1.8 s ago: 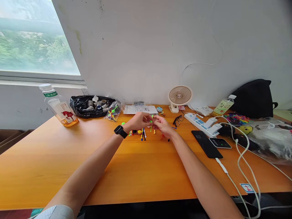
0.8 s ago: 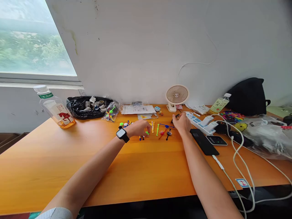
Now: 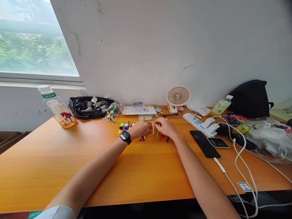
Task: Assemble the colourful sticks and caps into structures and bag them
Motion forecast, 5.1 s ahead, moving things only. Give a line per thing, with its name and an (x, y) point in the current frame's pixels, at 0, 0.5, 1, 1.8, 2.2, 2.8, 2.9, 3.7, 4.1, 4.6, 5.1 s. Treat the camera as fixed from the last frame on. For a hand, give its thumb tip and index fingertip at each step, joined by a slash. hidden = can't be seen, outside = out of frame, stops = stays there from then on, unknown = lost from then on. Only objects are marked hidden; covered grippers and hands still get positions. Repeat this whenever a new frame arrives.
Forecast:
blue stick: (166, 127) (165, 127) (168, 122) (158, 117) (157, 127) stops
blue cap: (168, 125) (168, 123) (168, 121) (154, 122) (153, 131) stops
red stick: (162, 137) (162, 137) (162, 137) (162, 137) (162, 137) (165, 130) (164, 125) (154, 117) (153, 119) (161, 128) (163, 132)
red cap: (163, 134) (163, 134) (163, 134) (163, 134) (163, 134) (165, 127) (164, 122) (153, 116) (151, 121) (149, 132) (149, 133)
black stick: (168, 139) (168, 139) (168, 139) (168, 139) (168, 139) (168, 139) (168, 139) (168, 139) (168, 139) (168, 139) (171, 130)
left hand: (152, 131)/(152, 131) (150, 125)/(153, 125) (152, 123)/(154, 120) (154, 127)/(154, 125) (157, 134)/(156, 132) (153, 126)/(156, 123) (155, 129)/(158, 124) (155, 117)/(154, 117) (152, 125)/(151, 123) (151, 138)/(152, 137) (151, 135)/(152, 135)
right hand: (155, 124)/(155, 125) (168, 124)/(166, 123) (169, 124)/(168, 123) (157, 123)/(156, 123) (164, 125)/(165, 126) (164, 130)/(162, 127) (161, 124)/(160, 120) (151, 118)/(151, 115) (150, 123)/(152, 120) (161, 123)/(162, 123) (168, 133)/(173, 133)

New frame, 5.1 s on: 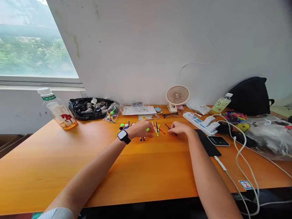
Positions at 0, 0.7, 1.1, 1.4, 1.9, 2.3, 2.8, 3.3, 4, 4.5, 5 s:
pile of colourful sticks and caps: (130, 128) (130, 128) (130, 128) (130, 128) (130, 128) (130, 128) (130, 128) (130, 128) (137, 130) (138, 129) (135, 130)
black stick: (170, 129) (153, 118) (154, 119) (154, 122) (161, 118) (159, 128) (159, 130) (157, 129) hidden hidden hidden
black cap: (172, 130) (153, 117) (154, 120) (152, 122) (152, 125) (155, 138) (154, 136) (153, 133) hidden hidden hidden
left hand: (151, 135)/(152, 134) (155, 121)/(153, 119) (153, 123)/(155, 121) (153, 127)/(152, 126) (153, 128)/(153, 125) (156, 141)/(156, 139) (155, 137)/(157, 126) (152, 127)/(152, 119) (127, 126)/(128, 121) (138, 131)/(140, 123) (135, 132)/(137, 123)
right hand: (169, 133)/(174, 133) (154, 119)/(153, 117) (154, 122)/(153, 117) (153, 124)/(151, 123) (158, 120)/(155, 118) (156, 126)/(159, 123) (158, 130)/(156, 127) (158, 127)/(155, 125) (152, 127)/(150, 121) (145, 129)/(142, 123) (140, 130)/(137, 124)

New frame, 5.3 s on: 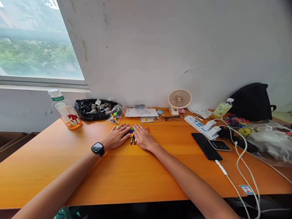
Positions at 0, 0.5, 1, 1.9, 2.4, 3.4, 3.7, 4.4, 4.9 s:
small clear plastic bag: (115, 114) (115, 114) (116, 113) (158, 128) (163, 126) (156, 118) (149, 110) (126, 109) (130, 109)
black stick: hidden hidden hidden hidden hidden (161, 131) (161, 130) (160, 127) (166, 121)
black cap: hidden hidden hidden hidden hidden hidden hidden (161, 129) (167, 121)
left hand: (130, 135)/(133, 126) (117, 118)/(113, 113) (113, 118)/(110, 117) (155, 132)/(153, 123) (161, 122)/(157, 119) (153, 116)/(155, 117) (142, 106)/(143, 104) (123, 115)/(121, 113) (131, 111)/(129, 112)
right hand: (134, 133)/(133, 126) (141, 126)/(139, 117) (158, 128)/(155, 125) (168, 122)/(163, 122) (170, 120)/(164, 124) (169, 122)/(163, 127) (162, 130)/(160, 132) (165, 131)/(164, 133) (170, 123)/(169, 124)

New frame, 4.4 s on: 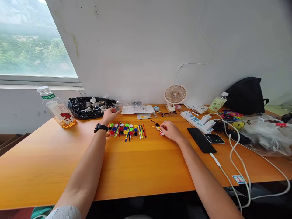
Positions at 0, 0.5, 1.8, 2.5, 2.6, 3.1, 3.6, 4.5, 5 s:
black stick: (155, 123) (161, 116) (150, 122) (152, 124) (152, 125) (159, 131) stops
black cap: (157, 125) (162, 117) (151, 121) (149, 123) (149, 124) (148, 127) hidden hidden hidden
yellow stick: (156, 127) (156, 127) hidden hidden hidden (157, 125) (161, 120) (155, 121) (154, 127)
yellow cap: hidden hidden hidden hidden hidden hidden (163, 121) (155, 120) (151, 128)
left hand: (119, 113)/(116, 111) (126, 107)/(125, 109) (153, 124)/(152, 122) (152, 127)/(149, 125) (152, 127)/(150, 126) (148, 129)/(151, 129) (157, 136)/(159, 130) (156, 125)/(157, 122) (153, 131)/(154, 130)
right hand: (161, 127)/(159, 129) (166, 119)/(164, 119) (151, 122)/(151, 121) (153, 127)/(152, 125) (155, 129)/(152, 128) (161, 124)/(160, 123) (165, 121)/(163, 122) (155, 123)/(156, 121) (157, 127)/(157, 128)

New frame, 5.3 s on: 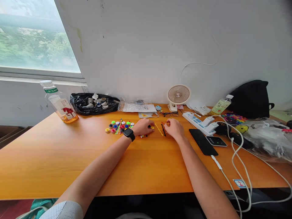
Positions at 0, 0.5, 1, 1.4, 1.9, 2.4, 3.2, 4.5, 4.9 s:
red stick: hidden hidden (157, 120) (156, 121) (158, 120) (159, 126) (163, 130) stops
red cap: hidden hidden (157, 121) (156, 121) (152, 123) (153, 132) hidden (149, 129) (149, 129)
left hand: (154, 130)/(154, 127) (153, 127)/(153, 122) (158, 122)/(159, 121) (154, 123)/(156, 122) (152, 128)/(152, 128) (152, 135)/(155, 136) (151, 131)/(153, 126) (158, 120)/(160, 116) (157, 124)/(159, 122)
right hand: (166, 123)/(166, 123) (169, 120)/(167, 121) (157, 118)/(158, 119) (155, 121)/(156, 120) (156, 122)/(154, 120) (158, 126)/(158, 125) (169, 123)/(167, 123) (159, 118)/(158, 116) (158, 121)/(158, 120)

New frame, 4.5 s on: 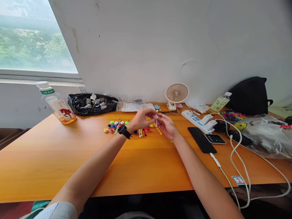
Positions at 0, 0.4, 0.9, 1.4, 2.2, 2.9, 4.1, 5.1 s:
white stick: (156, 120) (157, 120) (157, 126) (157, 126) (157, 126) hidden hidden hidden
white cap: (156, 116) (156, 119) (153, 130) stops
green stick: (172, 141) (172, 141) (172, 141) (172, 141) (173, 134) (156, 118) (159, 128) (159, 128)
green cap: hidden hidden (172, 135) (172, 135) (172, 133) (156, 120) (148, 132) (148, 132)
blue stick with blue cap: hidden hidden hidden hidden hidden hidden (173, 138) (158, 115)
left hand: (156, 119)/(158, 116) (156, 123)/(157, 121) (156, 135)/(157, 134) (151, 132)/(152, 123) (149, 121)/(150, 119) (155, 124)/(160, 121) (148, 135)/(151, 133) (158, 118)/(157, 117)
right hand: (157, 117)/(156, 115) (156, 120)/(156, 120) (164, 123)/(164, 121) (166, 126)/(165, 126) (171, 130)/(172, 131) (156, 120)/(157, 119) (168, 125)/(168, 125) (156, 117)/(159, 116)

